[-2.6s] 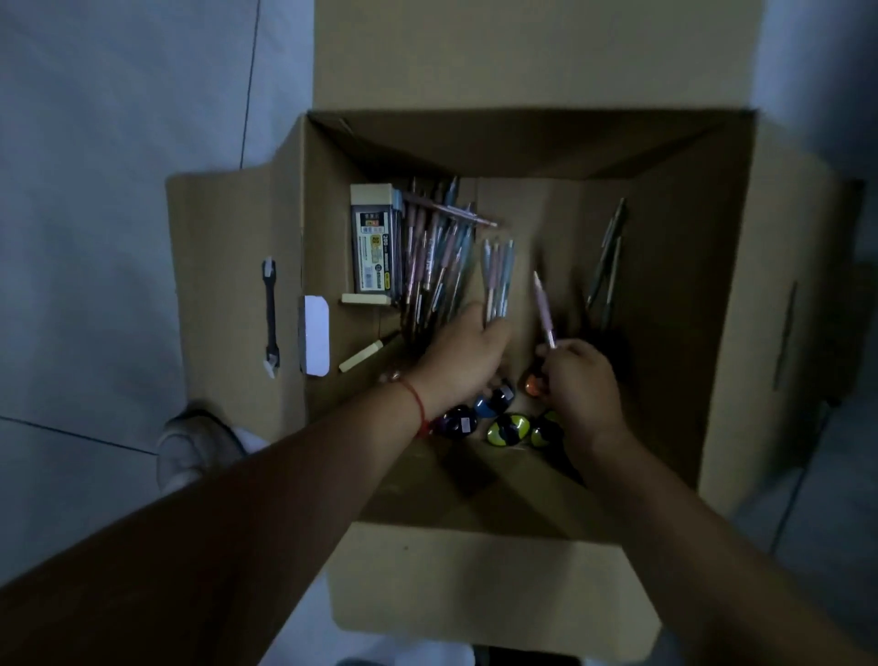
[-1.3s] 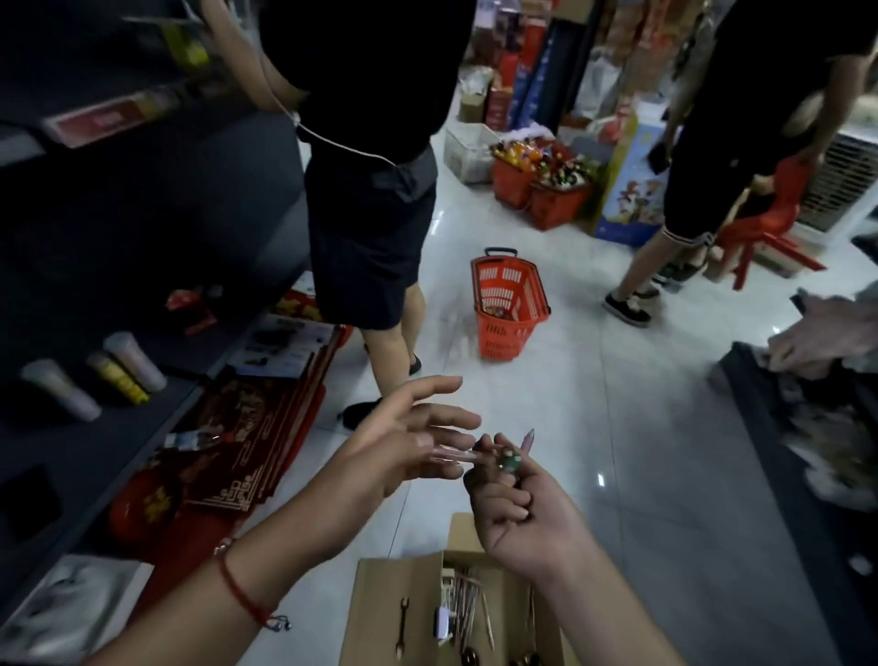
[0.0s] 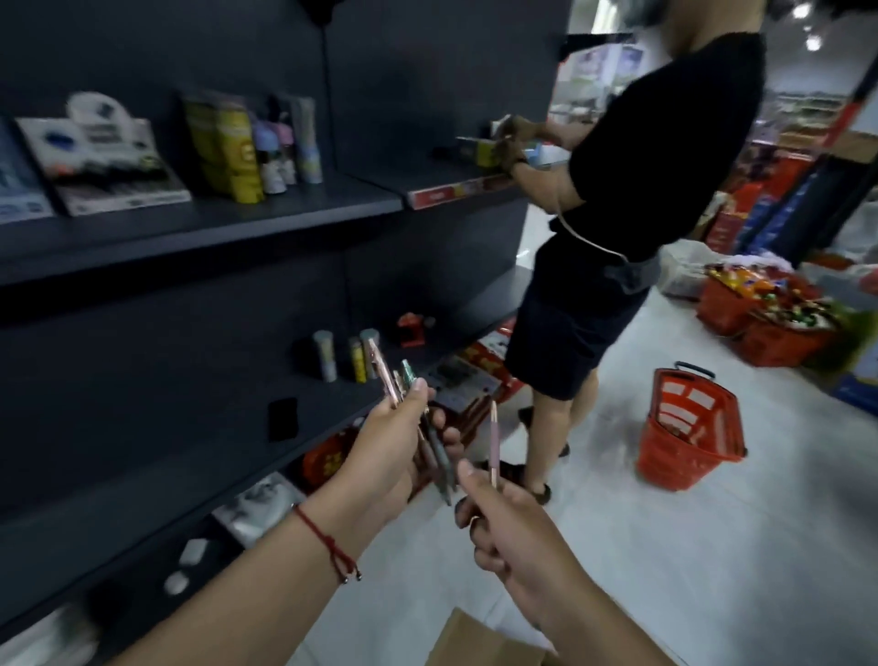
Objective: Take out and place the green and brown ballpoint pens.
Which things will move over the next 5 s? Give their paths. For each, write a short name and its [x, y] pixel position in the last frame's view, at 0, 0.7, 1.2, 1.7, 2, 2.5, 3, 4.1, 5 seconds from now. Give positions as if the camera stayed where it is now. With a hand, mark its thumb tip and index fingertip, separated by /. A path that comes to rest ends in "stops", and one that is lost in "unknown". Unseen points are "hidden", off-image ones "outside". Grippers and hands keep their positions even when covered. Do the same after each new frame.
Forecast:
pink-brown ballpoint pen: [494, 450] [131, 347] [41, 266] outside outside outside outside outside outside
pink-brown ballpoint pen: [414, 419] [8, 387] outside outside outside outside outside outside outside
teal-green ballpoint pen: [429, 428] [121, 331] outside outside outside outside hidden outside outside
pink-brown ballpoint pen: [390, 382] [28, 365] outside outside outside outside outside outside outside
left hand: [426, 377]/[439, 393] [25, 340]/[60, 374] outside outside outside outside outside outside outside
right hand: [461, 459]/[457, 490] [145, 311]/[119, 353] [39, 232]/[9, 248] outside outside outside outside outside outside

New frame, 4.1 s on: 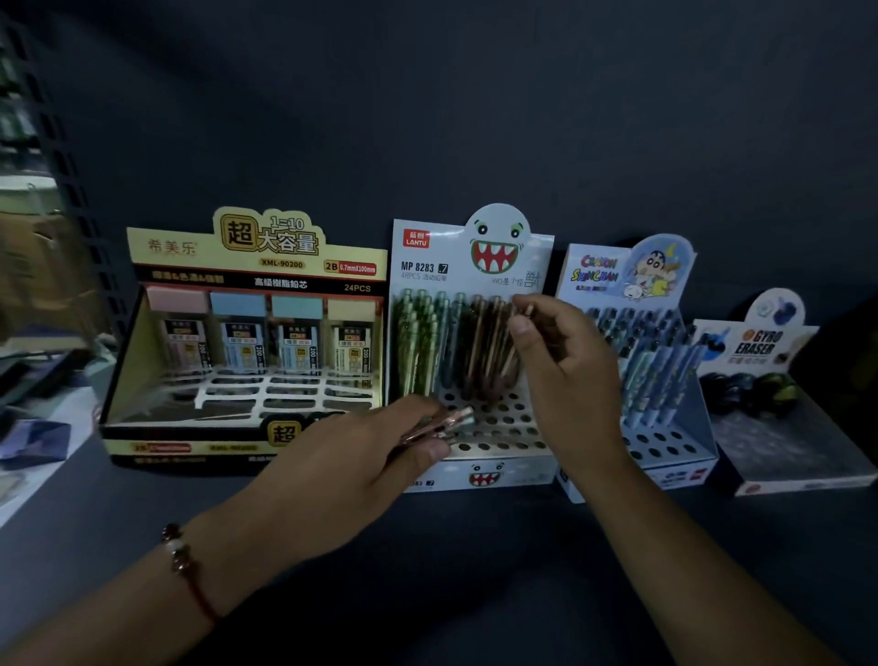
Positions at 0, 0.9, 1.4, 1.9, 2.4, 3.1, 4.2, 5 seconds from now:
pink-brown ballpoint pen: [432, 430] [422, 414] [401, 381] [420, 392] [512, 351] [493, 359] hidden hidden
teal-green ballpoint pen: [450, 426] [442, 410] [422, 374] [414, 360] [439, 396] [447, 438] [447, 432] [480, 331]
pink-brown ballpoint pen: [435, 424] [427, 407] [399, 371] [389, 357] [415, 389] [424, 428] [430, 429] [445, 429]
left hand: [446, 443]/[459, 398] [442, 429]/[455, 406] [418, 388]/[433, 396] [406, 377]/[425, 367] [428, 411]/[432, 420] [438, 453]/[449, 443] [452, 451]/[469, 426] [437, 432]/[450, 435]
right hand: [518, 317]/[517, 298] [503, 331]/[511, 319] [465, 336]/[466, 307] [446, 356]/[437, 355] [553, 293]/[551, 297] [500, 326]/[506, 324] [462, 431]/[461, 413] [513, 285]/[505, 261]

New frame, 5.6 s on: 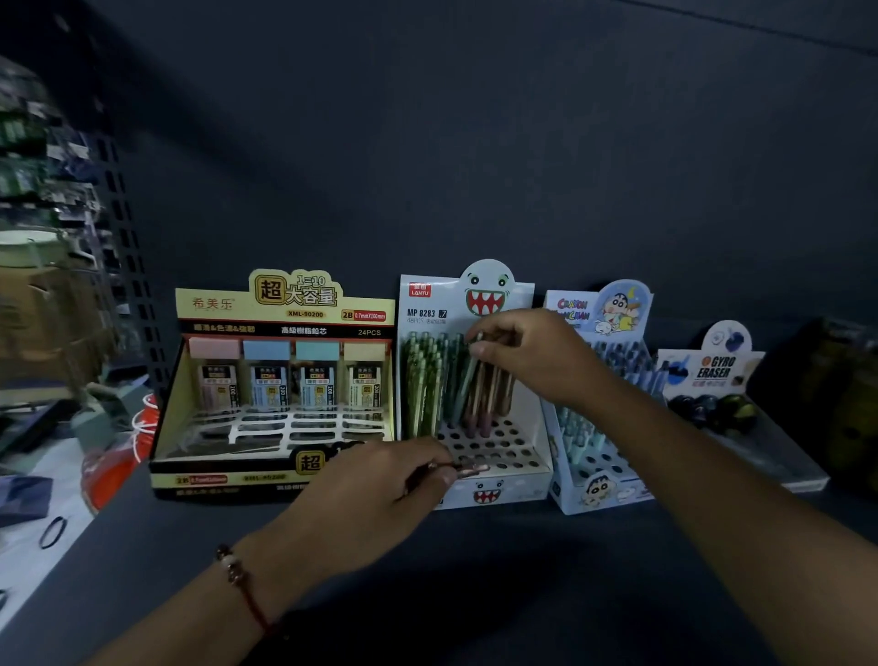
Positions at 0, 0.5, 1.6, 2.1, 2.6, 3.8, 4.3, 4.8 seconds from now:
pink-brown ballpoint pen: [453, 474] [447, 472] [455, 450] [548, 405] [516, 386] [504, 386] [531, 402] hidden
left hand: [455, 470]/[452, 482] [454, 469]/[453, 482] [463, 473]/[472, 451] [478, 499]/[482, 465] [492, 536]/[513, 468] [490, 537]/[509, 479] [561, 605]/[587, 560] unknown
right hand: [472, 343]/[465, 340] [459, 353]/[457, 336] [478, 446]/[471, 426] [584, 380]/[590, 355] [525, 356]/[518, 329] [501, 357]/[495, 343] [560, 414]/[542, 389] unknown

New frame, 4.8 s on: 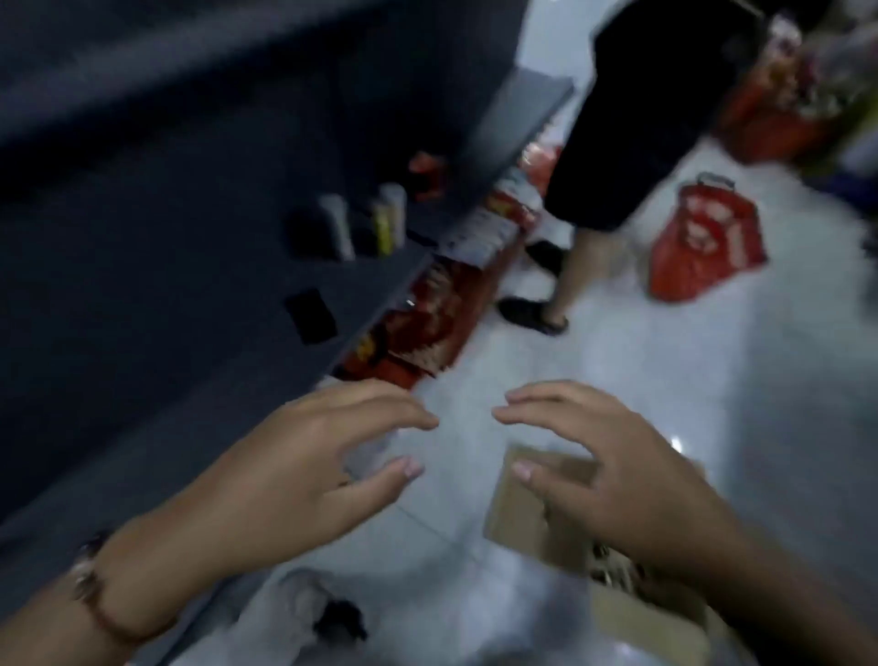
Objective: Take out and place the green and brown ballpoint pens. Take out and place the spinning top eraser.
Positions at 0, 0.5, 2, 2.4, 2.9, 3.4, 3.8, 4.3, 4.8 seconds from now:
teal-green ballpoint pen: hidden hidden [642, 533] [652, 530] [771, 517] outside outside outside [282, 298]
pink-brown ballpoint pen: hidden hidden [606, 508] [637, 535] [739, 500] outside outside outside outside
pink-brown ballpoint pen: hidden hidden [616, 524] [657, 515] [750, 495] outside outside outside outside
left hand: [430, 463]/[450, 422] [768, 518]/[770, 514] [612, 535]/[613, 521] [635, 533]/[638, 536] [751, 504]/[761, 523] outside outside outside outside
right hand: [504, 469]/[482, 424] [805, 590]/[795, 559] [635, 547]/[634, 552] [656, 552]/[656, 554] [759, 526]/[763, 528] outside outside outside [281, 157]/[219, 142]

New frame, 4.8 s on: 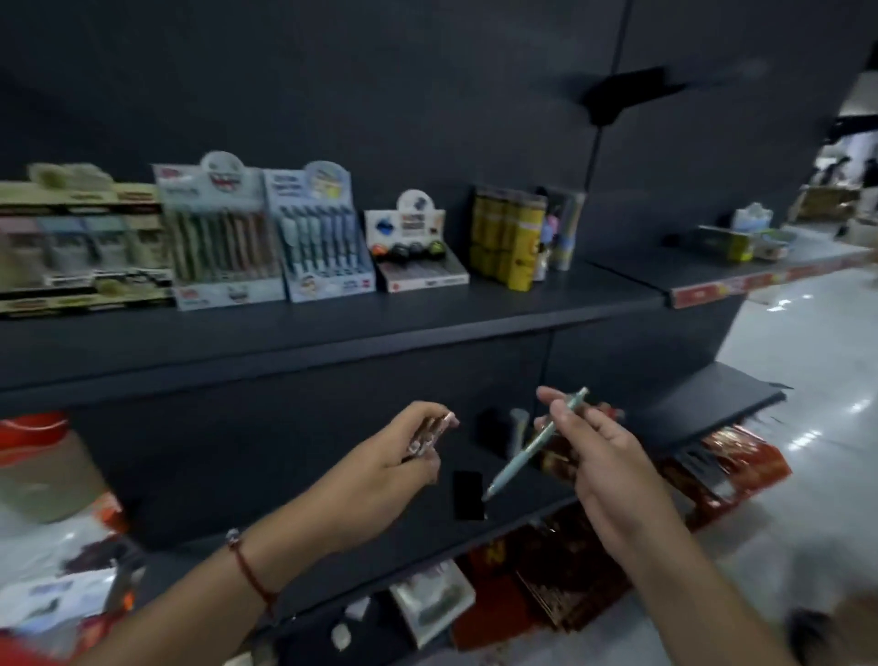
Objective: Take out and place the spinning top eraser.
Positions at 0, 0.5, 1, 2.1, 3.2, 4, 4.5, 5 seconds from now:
teal-green ballpoint pen: [535, 445] [341, 277] [273, 214] [210, 236] [191, 220] stops
pink-brown ballpoint pen: [431, 433] [288, 306] hidden [194, 288] [164, 243] [238, 221] [248, 218] [252, 229]
pink-brown ballpoint pen: [418, 442] hidden hidden [182, 285] [155, 248] [169, 249] [200, 275] [207, 280]
left hand: [438, 453]/[463, 423] [285, 305]/[299, 296] [233, 277]/[241, 276] [188, 286]/[200, 276] [167, 247]/[171, 214] [176, 252]/[181, 248] [208, 272]/[222, 262] [211, 278]/[229, 270]
right hand: [553, 406]/[533, 394] [335, 241]/[333, 209] [272, 190]/[266, 174] [212, 216]/[209, 194] [164, 229]/[164, 241] [251, 195]/[226, 178] [255, 194]/[241, 176] [254, 211]/[240, 199]

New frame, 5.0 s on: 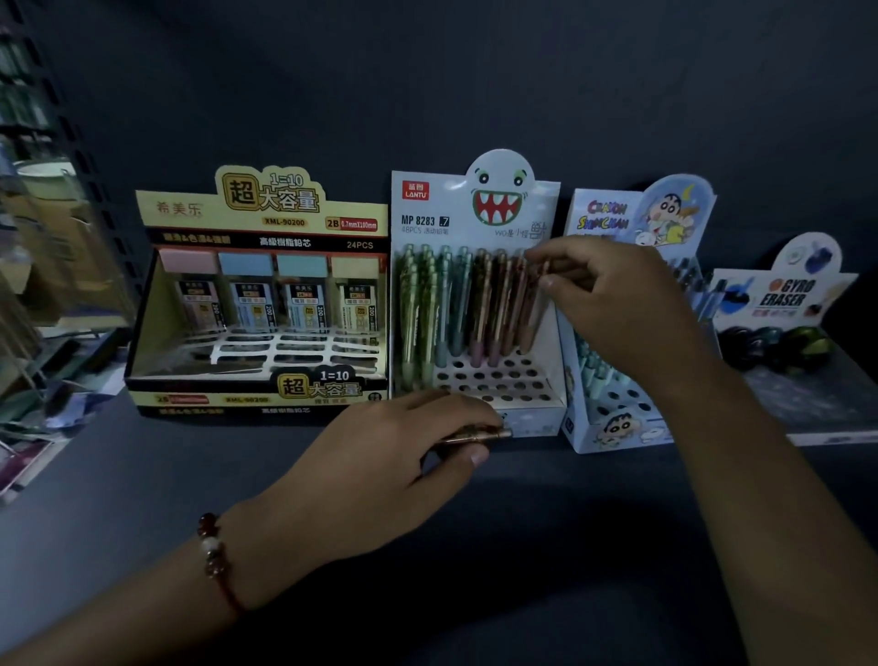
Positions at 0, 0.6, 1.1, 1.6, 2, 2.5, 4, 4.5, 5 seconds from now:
pink-brown ballpoint pen: [535, 305] [531, 306] [530, 307] [518, 308] [518, 308] hidden hidden hidden hidden
pink-brown ballpoint pen: [469, 437] [466, 442] [463, 443] [440, 406] [413, 373] [531, 310] [537, 345] hidden hidden
left hand: [485, 445]/[507, 412] [483, 452]/[505, 418] [482, 452]/[505, 417] [460, 419]/[466, 398] [443, 388]/[430, 378] [467, 458]/[479, 430] [535, 602]/[555, 569] unknown
right hand: [548, 272]/[526, 245] [542, 272]/[532, 259] [555, 270]/[541, 266] [523, 254]/[517, 236] [430, 369]/[424, 349] [578, 226]/[560, 236] [570, 431]/[556, 392] unknown

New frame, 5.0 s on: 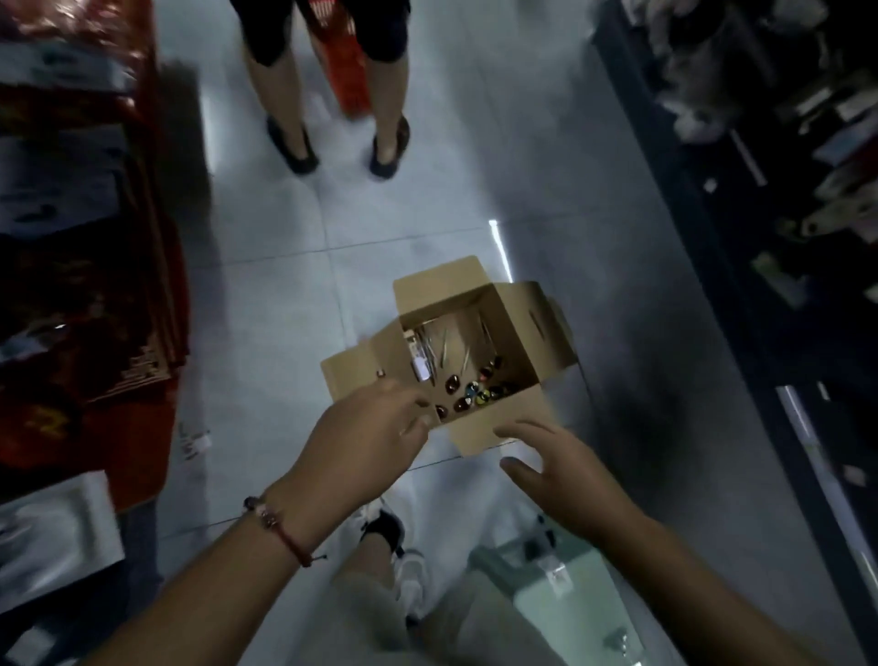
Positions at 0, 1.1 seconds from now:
left hand: [428, 413]/[433, 400] [445, 356]/[435, 340]
right hand: [498, 459]/[488, 427] [463, 356]/[470, 360]

